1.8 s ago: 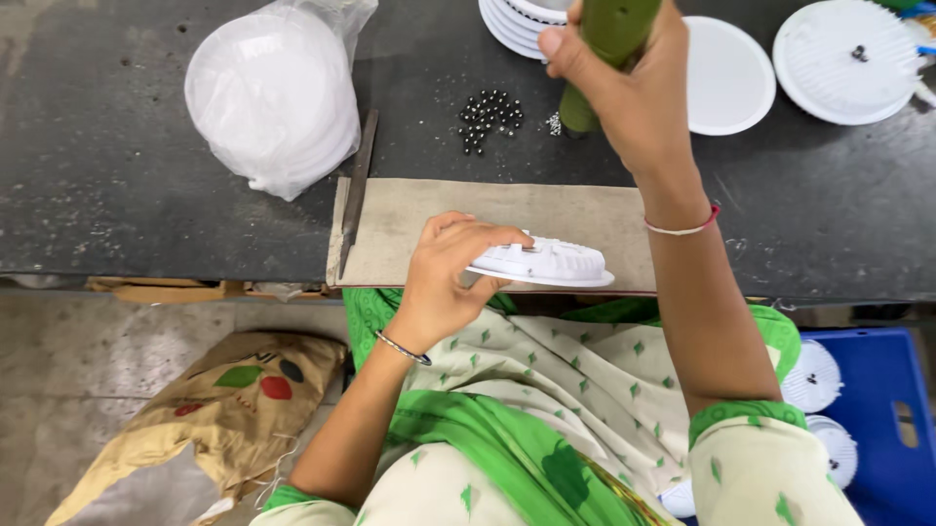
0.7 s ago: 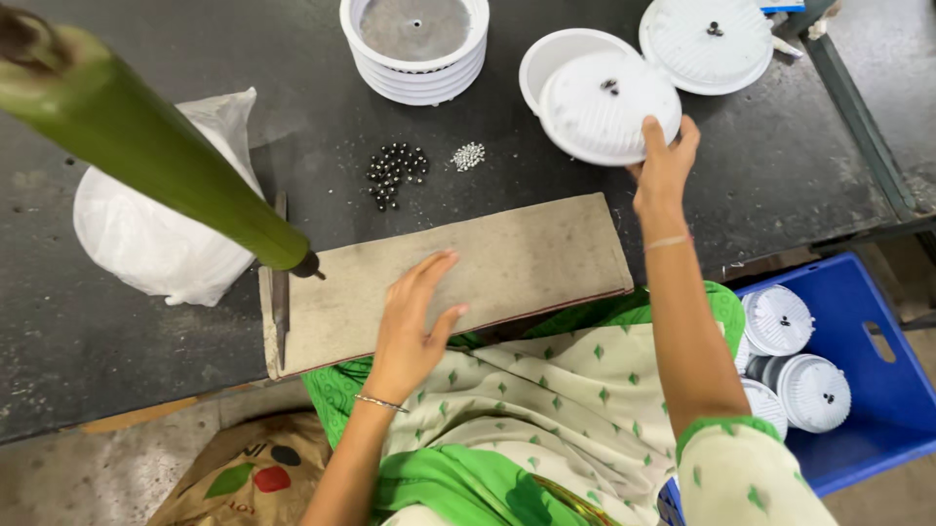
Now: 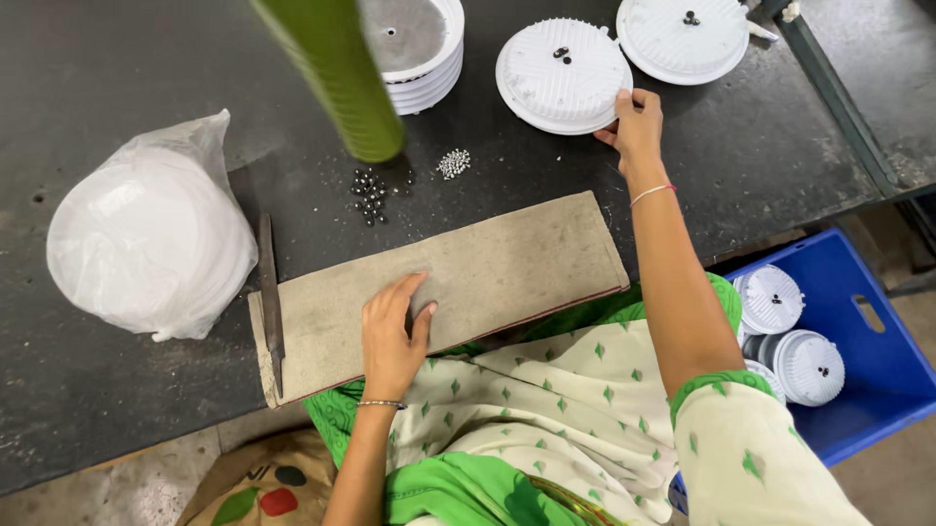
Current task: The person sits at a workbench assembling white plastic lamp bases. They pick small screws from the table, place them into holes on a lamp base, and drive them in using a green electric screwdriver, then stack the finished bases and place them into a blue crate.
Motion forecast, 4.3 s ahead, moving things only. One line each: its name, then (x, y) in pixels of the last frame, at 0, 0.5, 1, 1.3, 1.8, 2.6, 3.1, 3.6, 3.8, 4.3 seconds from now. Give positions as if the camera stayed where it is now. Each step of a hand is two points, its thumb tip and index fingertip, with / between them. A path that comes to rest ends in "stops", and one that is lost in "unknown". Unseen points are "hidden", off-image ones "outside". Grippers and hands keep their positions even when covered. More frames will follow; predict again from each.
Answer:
white ribbed lamp base: (565, 70) (605, 111) (773, 139) (800, 92) (784, 98) stops
white lamp base with smooth cover: (563, 88) (605, 125) (770, 152) (798, 105) (802, 103) (802, 103) (802, 103) hidden hidden hidden
white ribbed lamp base with metal inner plate: (402, 29) (402, 29) (402, 29) (402, 29) (402, 29) (402, 29) (402, 29) (402, 29) (402, 29) (378, 33)
left hand: (433, 308)/(422, 276) (428, 309)/(418, 278) (423, 311)/(416, 280) (424, 309)/(417, 281) (428, 308)/(424, 282) (438, 304)/(440, 286) (440, 304)/(443, 288) (444, 298)/(446, 279) (414, 252)/(408, 222) (406, 69)/(400, 46)
right hand: (620, 79)/(620, 82) (665, 126)/(656, 120) (832, 167)/(813, 166) (846, 121)/(848, 118) (736, 121)/(743, 121) (567, 171)/(565, 161) (568, 163)/(566, 160) (551, 125)/(553, 117) (529, 169)/(529, 163) (532, 189)/(532, 186)

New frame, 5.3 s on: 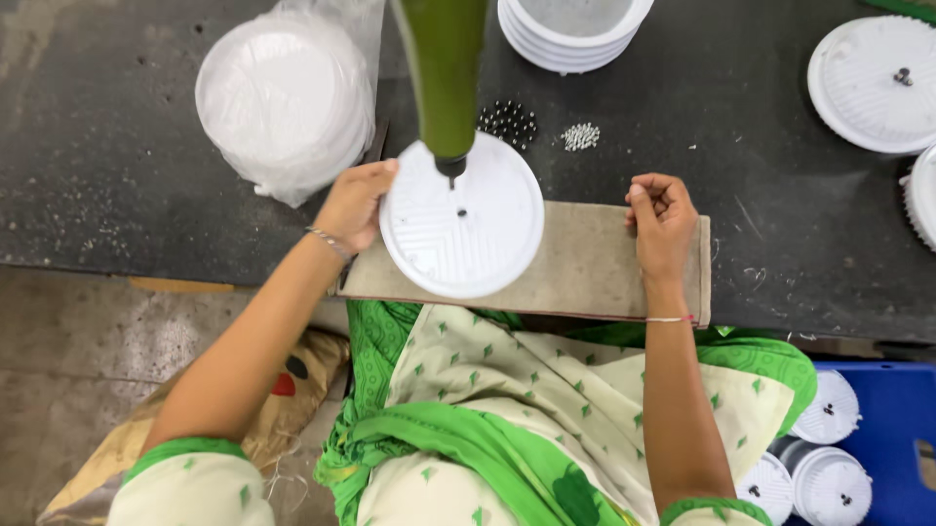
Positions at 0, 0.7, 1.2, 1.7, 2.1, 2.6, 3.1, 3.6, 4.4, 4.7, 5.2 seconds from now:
green electric screwdriver: (443, 61) (443, 61) (688, 96) (725, 123) (714, 149) (713, 110) (707, 123) (687, 132) (793, 139) (771, 126) (782, 50)
white ribbed lamp base with metal inner plate: (462, 215) (515, 248) (536, 230) stops
translucent white diffuser disc: hidden hidden hidden hidden hidden hidden hidden hidden (302, 84) (297, 87) (428, 141)
left hand: (399, 162)/(415, 168) (498, 269)/(469, 175) (531, 301)/(494, 191) (534, 302)/(497, 191) (533, 312)/(492, 200) (535, 304)/(492, 192) (537, 306)/(494, 192) (537, 308)/(496, 198) (357, 114)/(347, 111) (339, 92)/(332, 95) (388, 163)/(383, 160)
right hand: (635, 187)/(638, 185) (679, 126)/(699, 59) (607, 79)/(613, 97) (609, 132)/(616, 152) (597, 155)/(611, 162) (593, 128)/(605, 140) (590, 136)/(600, 147) (578, 145)/(588, 152) (740, 126)/(748, 149) (698, 131)/(703, 153) (689, 89)/(700, 112)

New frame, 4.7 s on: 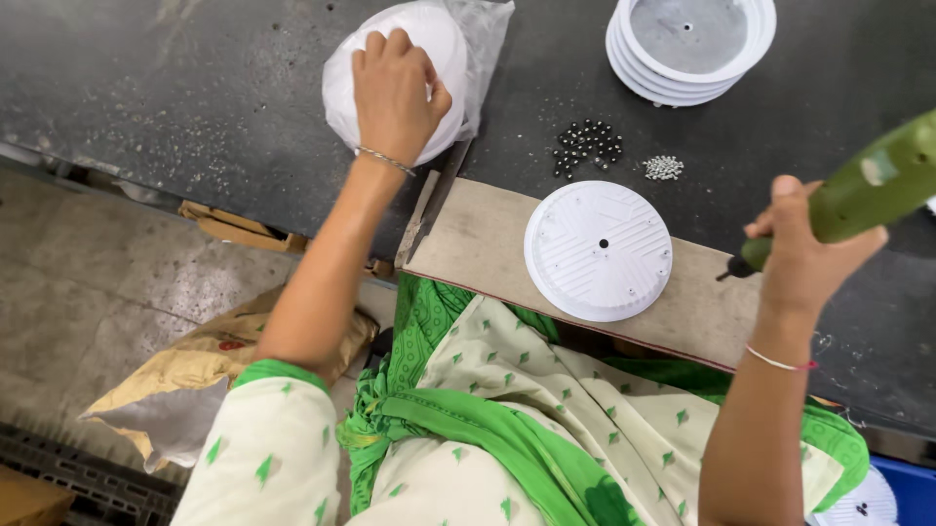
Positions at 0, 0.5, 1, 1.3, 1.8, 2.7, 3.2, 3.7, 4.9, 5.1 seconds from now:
green electric screwdriver: (856, 197) (887, 122) (856, 111) (886, 114) outside (929, 152) (914, 202) (904, 217) (802, 195) (791, 204)
translucent white diffuser disc: (398, 73) (522, 141) (570, 258) (485, 121) (408, 58) (415, 72) stops
small black screws: hidden hidden hidden hidden hidden (578, 127) (598, 245) (597, 252) stops
left hand: (434, 85)/(427, 86) (477, 155)/(473, 151) (487, 235)/(492, 239) (427, 162)/(422, 160) (423, 122)/(422, 104) (567, 122)/(575, 121) (586, 245)/(591, 241) (584, 257)/(589, 253) (547, 287)/(600, 257) (548, 289)/(601, 256)
right hand: (782, 185)/(782, 208) (782, 142)/(789, 166) (770, 96)/(790, 124) (773, 118)/(782, 151) (836, 174)/(839, 201) (882, 132)/(873, 153) (827, 183)/(817, 215) (819, 195)/(814, 230) (690, 185)/(691, 205) (684, 191)/(684, 210)

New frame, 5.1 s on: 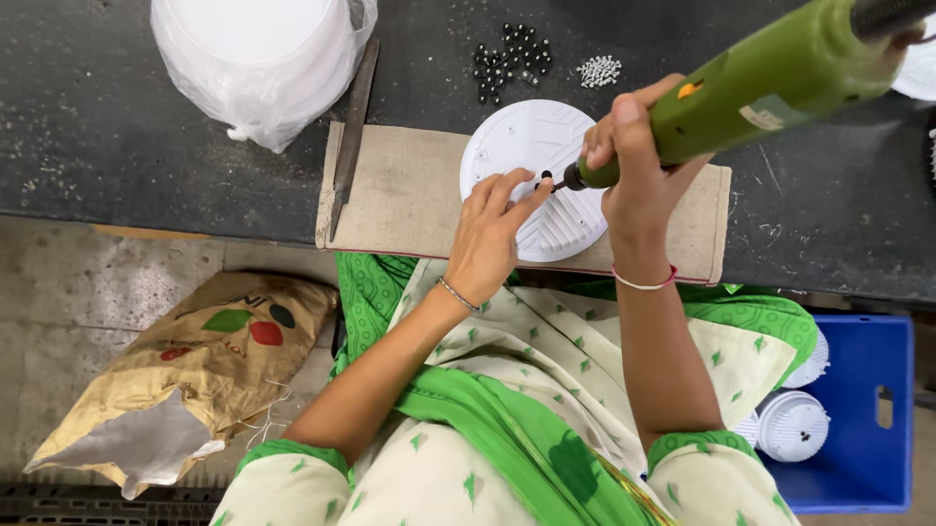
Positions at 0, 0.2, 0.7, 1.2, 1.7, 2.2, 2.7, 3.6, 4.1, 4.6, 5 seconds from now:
green electric screwdriver: (739, 92) (736, 96) (724, 98) (705, 101) (736, 89) (732, 89) (701, 58) (672, 4) stops
white ribbed lamp base with metal inner plate: (540, 180) (540, 180) (543, 180) (543, 180) (545, 180) (546, 180) (542, 180) (615, 121) (603, 188) (557, 178) (557, 178)
left hand: (501, 228)/(550, 182) (503, 228)/(550, 182) (509, 226)/(548, 179) (517, 222)/(551, 179) (515, 217)/(532, 157) (513, 213)/(515, 143) (504, 219)/(487, 175) (604, 204)/(606, 173) (518, 235)/(533, 224) (436, 151)/(453, 130) (305, 49)/(288, 42)
right hand: (626, 98)/(629, 121) (623, 102)/(630, 119) (615, 104)/(626, 119) (605, 108)/(619, 122) (633, 91)/(637, 113) (626, 95)/(632, 116) (625, 98)/(610, 104) (736, 154)/(693, 150) (679, 189)/(675, 161) (650, 178)/(659, 155) (668, 190)/(675, 177)

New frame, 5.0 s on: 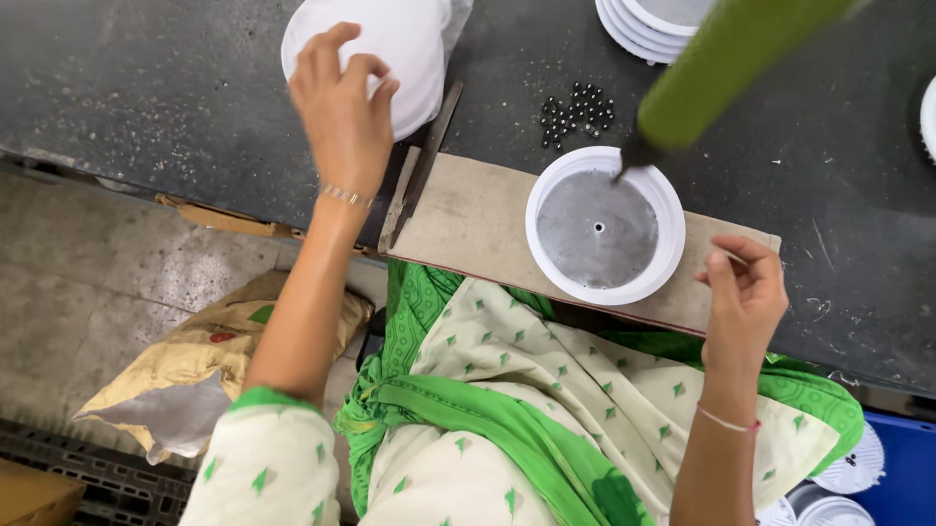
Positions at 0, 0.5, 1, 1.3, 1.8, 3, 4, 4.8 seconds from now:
white ribbed lamp base with metal inner plate: (604, 225) (604, 225) (604, 225) (604, 225) (604, 225) (598, 229) (603, 307) (585, 264)
translucent white diffuser disc: (366, 51) (469, 231) (530, 266) (568, 283) (582, 290) (604, 223) (608, 305) (586, 283)
left hand: (395, 83)/(383, 76) (373, 237)/(376, 220) (450, 258)/(455, 238) (472, 274)/(482, 250) (495, 281)/(501, 255) (538, 233)/(532, 192) (564, 288)/(535, 251) (546, 291)/(572, 270)
right hand: (714, 253)/(722, 241) (547, 281)/(581, 222) (598, 288)/(603, 275) (628, 317)/(630, 305) (629, 333)/(633, 321) (656, 247)/(667, 223) (676, 330)/(696, 301) (610, 289)/(608, 255)

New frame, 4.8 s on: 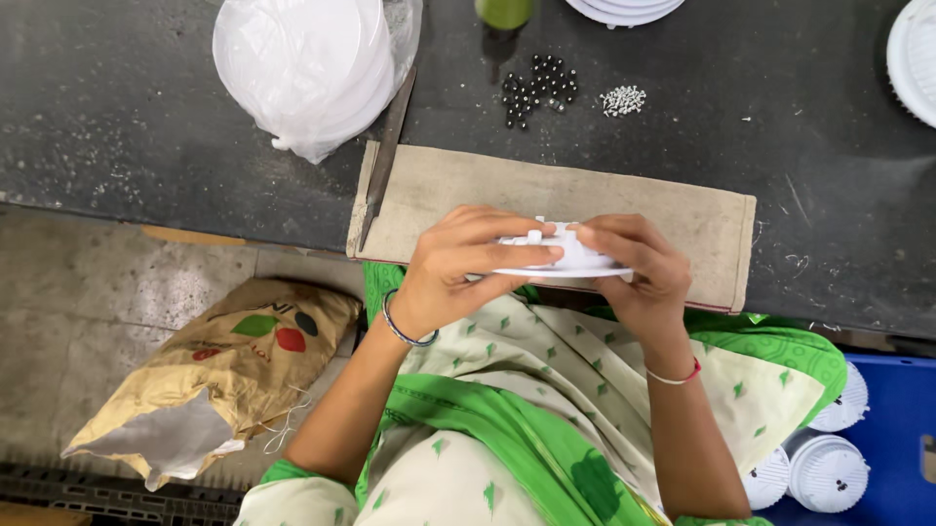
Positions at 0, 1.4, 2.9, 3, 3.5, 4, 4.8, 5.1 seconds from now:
white ribbed lamp base with metal inner plate: (562, 248) (542, 261) (542, 259) (543, 261) (545, 257) (526, 188) (603, 259) (600, 262)
translucent white diffuser disc: (562, 272) (544, 298) (548, 296) (548, 298) (551, 292) (528, 210) (601, 279) (600, 286)
left hand: (527, 277)/(550, 254) (528, 303)/(539, 279) (517, 294)/(541, 278) (515, 295)/(541, 278) (513, 289)/(541, 273) (498, 210)/(495, 183) (561, 277)/(593, 264) (568, 287)/(596, 274)
right hand: (592, 266)/(586, 233) (573, 287)/(575, 258) (568, 286)/(576, 254) (570, 285)/(575, 255) (574, 278)/(582, 244) (523, 243)/(618, 182) (633, 137)/(633, 128) (613, 109)/(608, 102)

